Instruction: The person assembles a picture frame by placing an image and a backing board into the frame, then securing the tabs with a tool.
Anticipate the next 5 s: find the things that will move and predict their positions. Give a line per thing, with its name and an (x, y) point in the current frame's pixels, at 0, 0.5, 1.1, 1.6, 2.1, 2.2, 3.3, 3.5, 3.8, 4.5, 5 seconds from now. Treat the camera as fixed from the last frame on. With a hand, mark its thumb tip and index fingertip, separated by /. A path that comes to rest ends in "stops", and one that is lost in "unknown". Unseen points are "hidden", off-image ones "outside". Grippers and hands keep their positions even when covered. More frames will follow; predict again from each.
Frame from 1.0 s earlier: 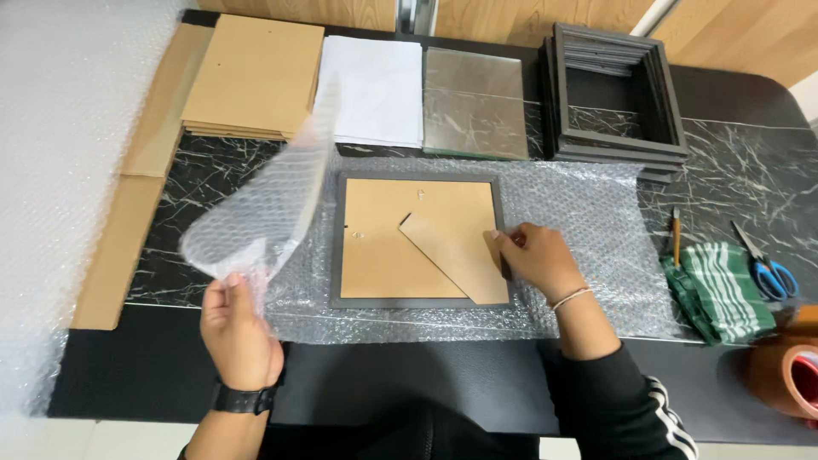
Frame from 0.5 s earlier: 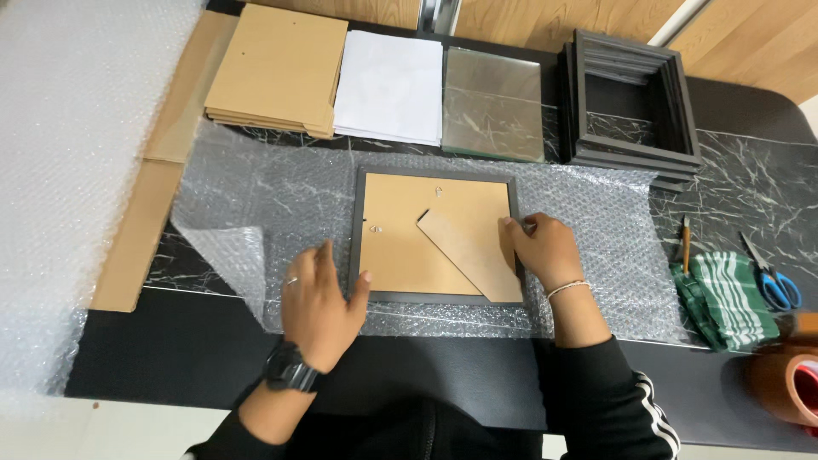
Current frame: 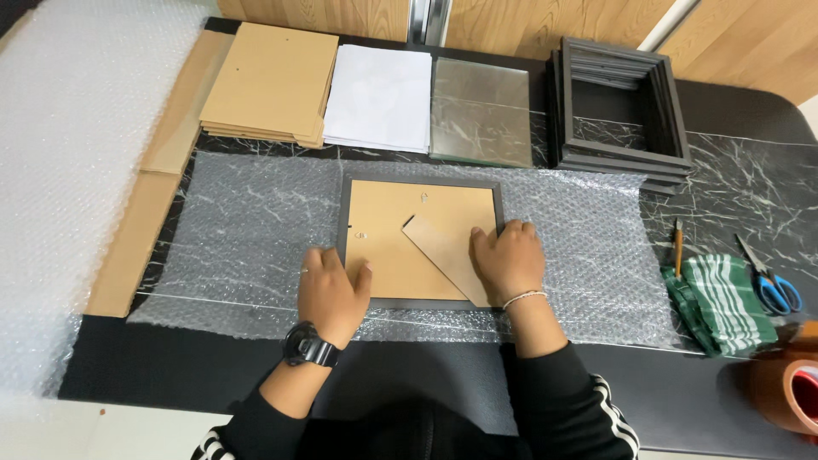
dark picture frame with brown backing and stand: (422, 241) (419, 224) (402, 225) (415, 243) (432, 239) (425, 238) stops
left hand: (367, 269)/(337, 260) (370, 277)/(344, 253) (367, 262)/(352, 243) (347, 224)/(351, 211) (374, 202)/(366, 196) (372, 202)/(362, 202) (364, 208)/(356, 199) (362, 206)/(356, 188) (362, 208)/(364, 183) (364, 207)/(365, 179) (314, 206)/(301, 179)
right hand: (476, 231)/(508, 234) (483, 226)/(502, 233) (496, 211)/(498, 220) (505, 235)/(500, 243) (497, 263)/(507, 286) (491, 264)/(502, 287) (485, 268)/(496, 284) (484, 267)/(497, 284) (498, 224)/(509, 208) (501, 232)/(514, 204) (507, 237)/(529, 209)

